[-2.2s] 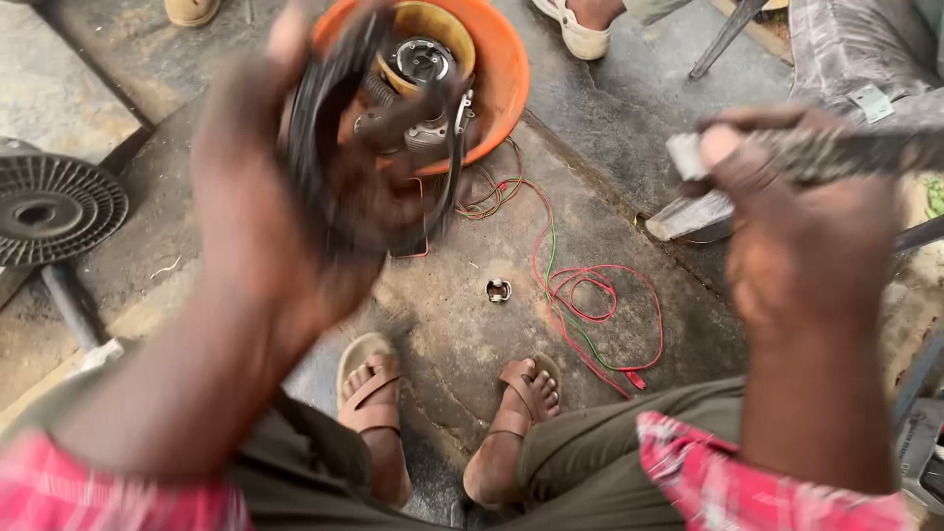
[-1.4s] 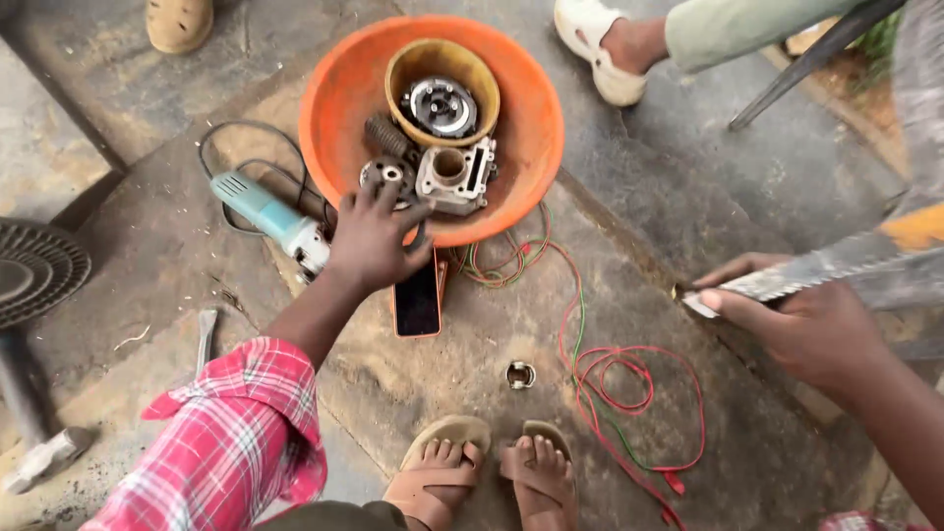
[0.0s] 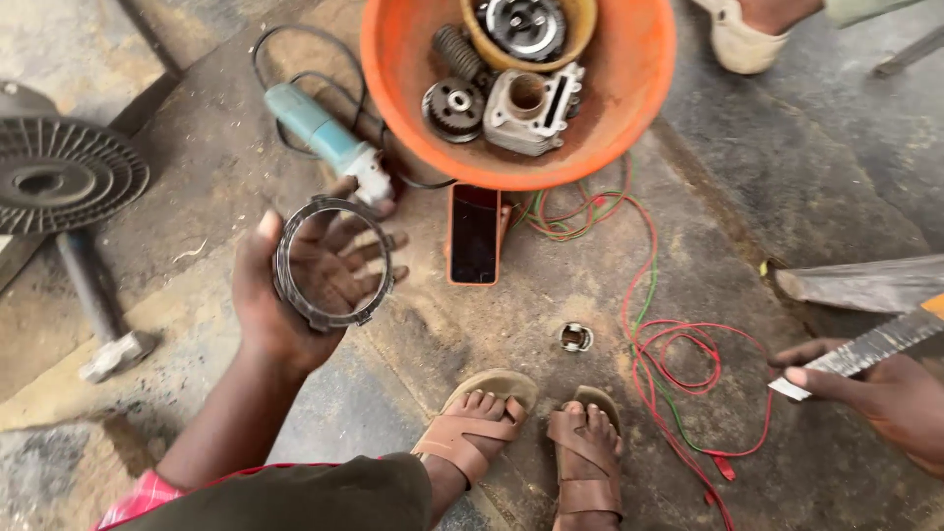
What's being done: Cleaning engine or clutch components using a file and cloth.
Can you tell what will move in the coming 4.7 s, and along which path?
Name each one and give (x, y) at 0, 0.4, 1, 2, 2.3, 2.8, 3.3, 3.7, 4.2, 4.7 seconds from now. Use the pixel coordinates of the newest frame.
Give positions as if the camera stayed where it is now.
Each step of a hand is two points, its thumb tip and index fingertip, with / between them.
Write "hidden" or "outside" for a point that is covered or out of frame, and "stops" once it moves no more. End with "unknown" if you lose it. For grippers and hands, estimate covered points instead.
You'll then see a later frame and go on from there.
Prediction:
black clutch friction ring: (335, 263) (358, 360) (366, 362) (338, 380) (340, 384) (321, 311) (196, 229) (278, 498) (433, 483) (418, 491)
orange and steel hacksaw blade: (900, 333) (815, 336) (802, 330) (807, 349) (808, 338) (777, 290) (717, 157) hidden outside outside
left hand: (263, 216)/(358, 185) (401, 402)/(367, 329) (387, 395)/(362, 321) (370, 414)/(321, 354) (368, 411)/(328, 349) (274, 305)/(329, 277) outside/(290, 76) outside/(330, 283) (305, 437)/(473, 325) (299, 430)/(467, 296)
right hand: (791, 369)/(782, 363) (765, 384)/(757, 381) (751, 385)/(743, 387) (765, 381)/(755, 379) (768, 379)/(754, 377) (731, 352)/(724, 356) (645, 272)/(623, 268) (747, 289)/(710, 237) (503, 419)/(541, 421) (499, 376)/(521, 360)

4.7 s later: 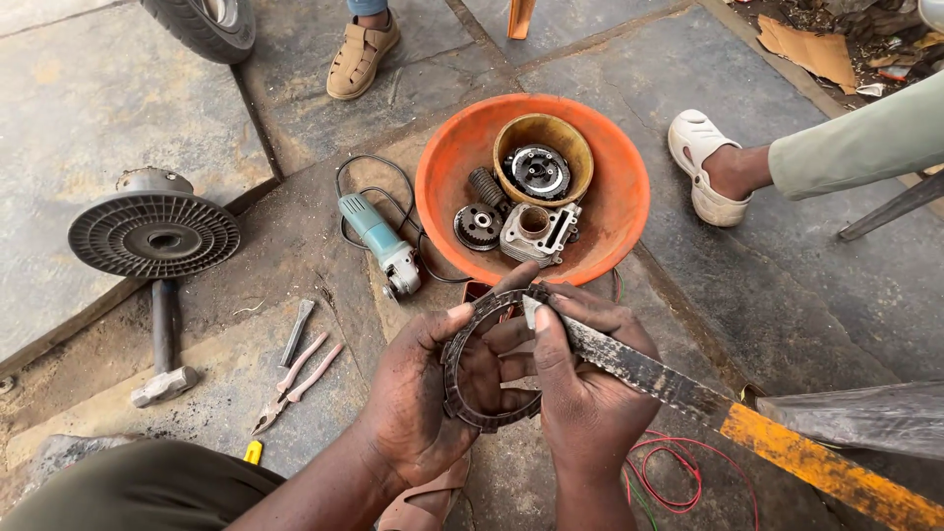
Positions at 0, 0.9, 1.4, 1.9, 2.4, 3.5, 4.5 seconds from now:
orange and steel hacksaw blade: (715, 413) (675, 428) (664, 418) (647, 429) (659, 418) (658, 413) (655, 408)
left hand: (460, 300)/(536, 271) (449, 309)/(521, 293) (450, 305)/(517, 287) (443, 308)/(513, 291) (437, 311)/(510, 301) (438, 303)/(506, 279) (447, 312)/(506, 283)
right hand: (545, 315)/(558, 307) (522, 321)/(536, 324) (516, 320)/(531, 325) (506, 321)/(523, 321) (504, 322)/(518, 322) (490, 332)/(500, 321) (494, 330)/(501, 322)

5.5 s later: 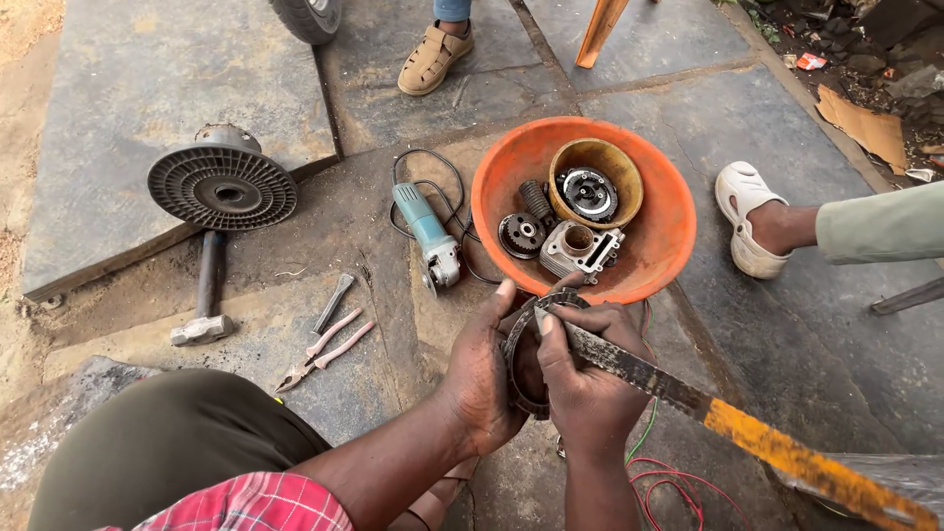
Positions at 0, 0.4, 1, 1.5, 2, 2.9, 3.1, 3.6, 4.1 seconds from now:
orange and steel hacksaw blade: (708, 412) (713, 403) (704, 393) (701, 382) (711, 403) (713, 397) (708, 387) (709, 390) (710, 397)
left hand: (504, 284)/(575, 282) (513, 307)/(581, 304) (514, 284)/(579, 282) (509, 286)/(572, 284) (512, 293)/(572, 284) (509, 301)/(564, 308) (505, 294)/(566, 295) (507, 298)/(567, 293) (509, 296)/(566, 287)

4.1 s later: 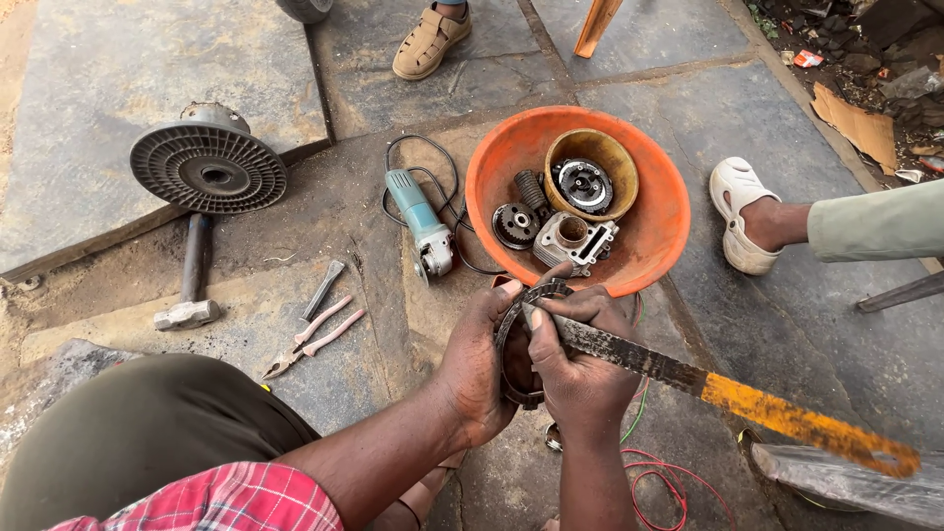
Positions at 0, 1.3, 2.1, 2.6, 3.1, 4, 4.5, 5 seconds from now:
orange and steel hacksaw blade: (705, 386) (705, 400) (701, 403) (682, 399) (678, 381) (687, 384) (683, 383) (687, 373)
right hand: (534, 317)/(542, 312) (557, 297)/(561, 298) (554, 301)/(561, 302) (546, 303)/(554, 302) (530, 308)/(536, 302) (532, 303)/(540, 298) (535, 303)/(546, 302) (530, 306)/(537, 305)

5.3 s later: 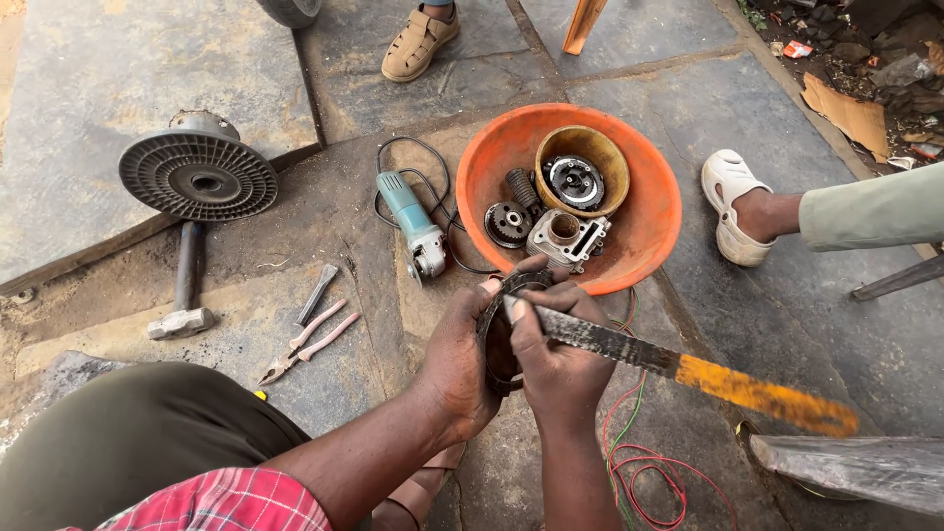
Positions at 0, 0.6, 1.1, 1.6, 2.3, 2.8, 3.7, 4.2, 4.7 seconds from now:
black clutch friction ring: (518, 332) (520, 337) (520, 337) (520, 334) (519, 330) (518, 327) (515, 312) (549, 352) (541, 340)
orange and steel hacksaw blade: (679, 367) (682, 386) (663, 406) (666, 391) (668, 391) (664, 368) (697, 408) (725, 374) (788, 392)
left hand: (488, 283)/(546, 265) (496, 288)/(553, 268) (494, 280)/(544, 260) (497, 285)/(550, 266) (477, 278)/(542, 259) (460, 259)/(543, 259) (469, 261)/(531, 255) (506, 291)/(577, 289) (499, 276)/(582, 274)
right hand: (527, 303)/(536, 302) (540, 294)/(546, 296) (539, 293)/(545, 293) (533, 303)/(541, 302) (518, 300)/(524, 297) (498, 312)/(506, 307) (612, 305)/(617, 290) (625, 291)/(618, 278) (649, 291)/(657, 283)

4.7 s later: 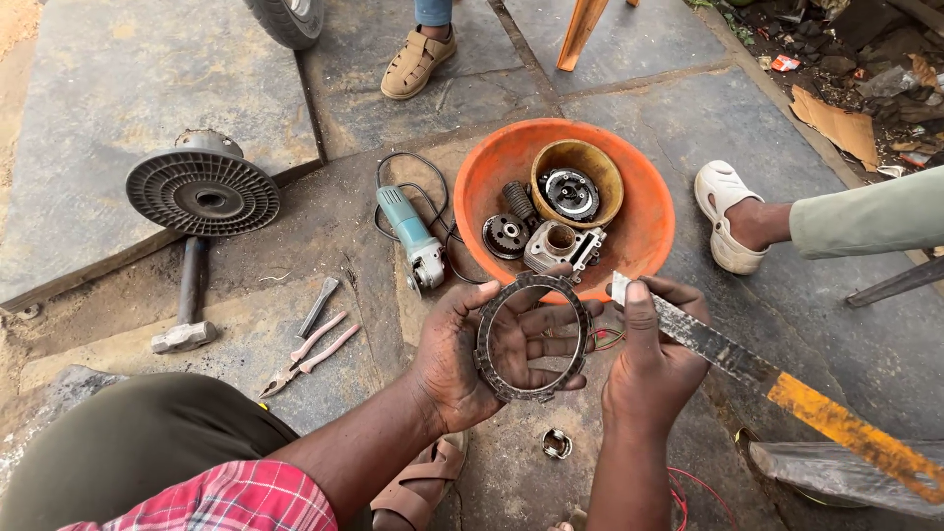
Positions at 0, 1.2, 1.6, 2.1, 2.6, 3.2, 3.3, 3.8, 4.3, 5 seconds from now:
black clutch friction ring: (533, 338) (522, 333) (518, 325) (517, 322) (500, 294) (465, 273) (459, 267) (460, 275) (454, 276) (474, 277)
orange and steel hacksaw blade: (773, 383) (689, 378) (657, 373) (664, 351) (675, 361) (594, 379) (593, 377) (579, 378) (579, 374) (611, 368)
left hand: (490, 276)/(571, 273) (496, 268)/(556, 285) (489, 263)/(543, 281) (469, 239)/(560, 270) (462, 237)/(538, 215) (423, 243)/(485, 187) (422, 249)/(476, 187) (427, 262)/(469, 187) (441, 264)/(466, 184) (439, 253)/(503, 194)
right hand: (637, 289)/(645, 281) (552, 304)/(564, 300) (516, 341)/(526, 332) (511, 373)/(516, 353) (531, 360)/(536, 347) (507, 338)/(516, 328) (515, 336)/(522, 323) (504, 336)/(511, 320) (507, 337)/(510, 322) (513, 351)/(522, 333)

